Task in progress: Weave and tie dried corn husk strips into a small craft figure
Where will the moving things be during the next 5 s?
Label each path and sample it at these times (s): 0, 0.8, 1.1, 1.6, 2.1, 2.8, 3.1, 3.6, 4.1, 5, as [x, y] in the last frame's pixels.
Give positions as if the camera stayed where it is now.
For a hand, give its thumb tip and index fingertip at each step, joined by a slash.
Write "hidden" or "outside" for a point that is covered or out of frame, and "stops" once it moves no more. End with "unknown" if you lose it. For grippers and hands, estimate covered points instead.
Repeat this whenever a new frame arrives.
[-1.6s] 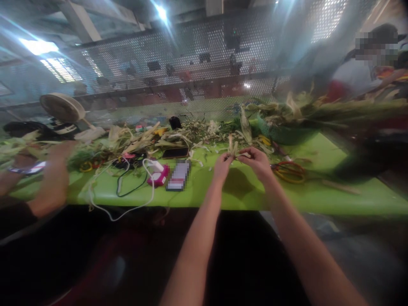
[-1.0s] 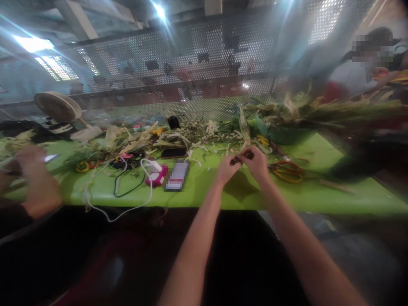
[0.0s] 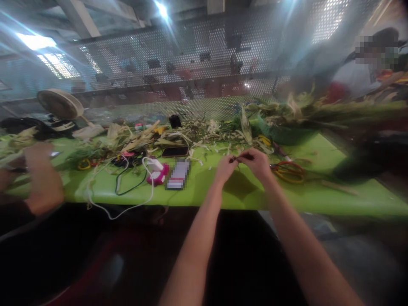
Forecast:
left hand: [239, 160]/[237, 164] [238, 164]/[238, 166] [239, 163]/[238, 166] [239, 164]/[237, 167] [238, 164]/[237, 165] [240, 161]/[237, 164] [235, 156]/[233, 157] [227, 150]/[225, 152] [228, 152]/[225, 155] [232, 151]/[229, 152]
right hand: [238, 158]/[240, 158] [243, 161]/[239, 162] [243, 162]/[239, 161] [242, 162]/[238, 162] [240, 162]/[237, 158] [240, 158]/[238, 158] [237, 159]/[232, 155] [232, 164]/[229, 163] [235, 163]/[233, 161] [234, 161]/[234, 163]

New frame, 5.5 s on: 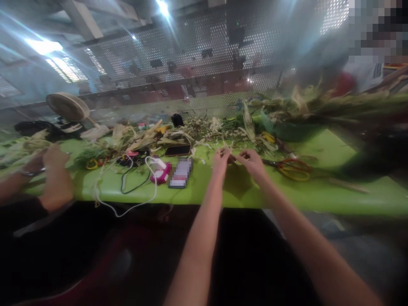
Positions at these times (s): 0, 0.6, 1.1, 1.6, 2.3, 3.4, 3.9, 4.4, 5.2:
small woven corn husk figure: [229, 156] [233, 155] [235, 154] [241, 155] [250, 161] [240, 153] [237, 152] [236, 154] [240, 153]
left hand: [231, 148]/[228, 152] [232, 147]/[232, 154] [237, 150]/[235, 156] [243, 154]/[243, 159] [253, 165]/[254, 169] [242, 153]/[243, 155] [240, 152]/[241, 149] [238, 155]/[239, 152] [241, 152]/[240, 156]
right hand: [236, 157]/[238, 158] [241, 152]/[244, 156] [241, 152]/[242, 157] [247, 149]/[250, 148] [252, 147]/[253, 150] [242, 152]/[244, 152] [241, 153]/[245, 151] [240, 154]/[240, 154] [246, 151]/[248, 153]

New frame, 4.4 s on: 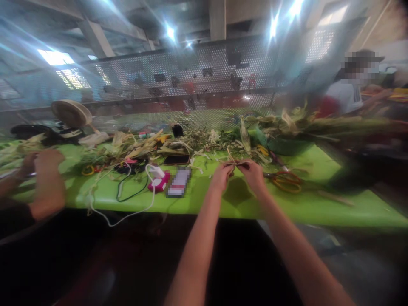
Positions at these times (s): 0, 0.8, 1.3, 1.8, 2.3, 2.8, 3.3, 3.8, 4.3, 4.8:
left hand: [235, 166]/[237, 164] [238, 164]/[237, 168] [231, 160]/[233, 162] [231, 161]/[233, 164] [233, 161]/[234, 164] [239, 166]/[236, 168] [239, 164]/[238, 168] [242, 166]/[241, 171] [241, 167]/[241, 170] [234, 161]/[234, 164]

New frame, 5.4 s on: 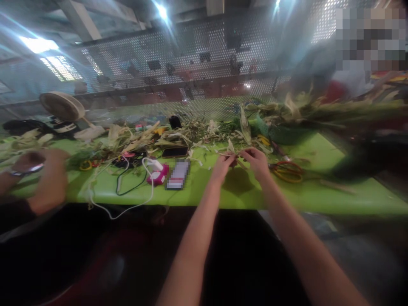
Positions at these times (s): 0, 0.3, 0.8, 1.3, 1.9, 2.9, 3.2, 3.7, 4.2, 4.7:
right hand: [241, 152]/[242, 154] [242, 150]/[245, 156] [236, 156]/[234, 160] [238, 156]/[239, 155] [239, 160]/[233, 156] [234, 159]/[237, 160] [236, 159]/[236, 160] [241, 154]/[242, 155] [237, 157]/[236, 155] [237, 156]/[234, 156]

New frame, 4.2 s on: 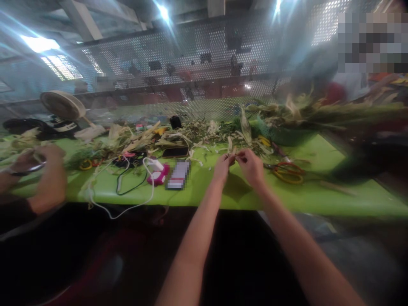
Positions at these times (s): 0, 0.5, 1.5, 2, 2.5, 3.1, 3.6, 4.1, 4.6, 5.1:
small woven corn husk figure: [231, 156] [230, 155] [239, 155] [237, 160] [232, 159] [234, 161] [234, 161] [233, 161] [230, 159] [224, 159]
left hand: [236, 155]/[235, 158] [230, 154]/[230, 157] [239, 157]/[243, 159] [239, 160]/[240, 163] [239, 160]/[235, 164] [237, 163]/[237, 165] [238, 164]/[238, 166] [239, 163]/[238, 165] [236, 159]/[235, 162] [226, 152]/[224, 150]
right hand: [238, 158]/[237, 156] [238, 157]/[234, 157] [241, 152]/[244, 156] [241, 154]/[242, 153] [238, 159]/[239, 160] [238, 160]/[236, 162] [238, 160]/[236, 162] [240, 159]/[236, 159] [238, 159]/[233, 157] [228, 164]/[226, 163]

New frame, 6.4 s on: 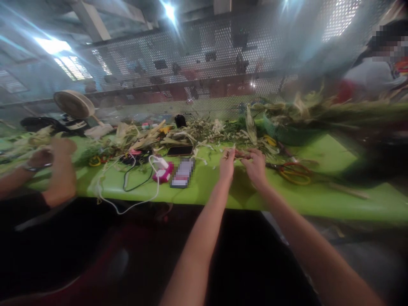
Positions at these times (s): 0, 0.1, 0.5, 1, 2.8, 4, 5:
small woven corn husk figure: [235, 155] [235, 155] [241, 156] [240, 156] [248, 156] [242, 154] [247, 157]
right hand: [243, 159]/[244, 161] [243, 158]/[244, 160] [246, 152]/[247, 156] [252, 150]/[254, 154] [253, 148]/[253, 153] [249, 152]/[253, 155] [253, 148]/[254, 152]

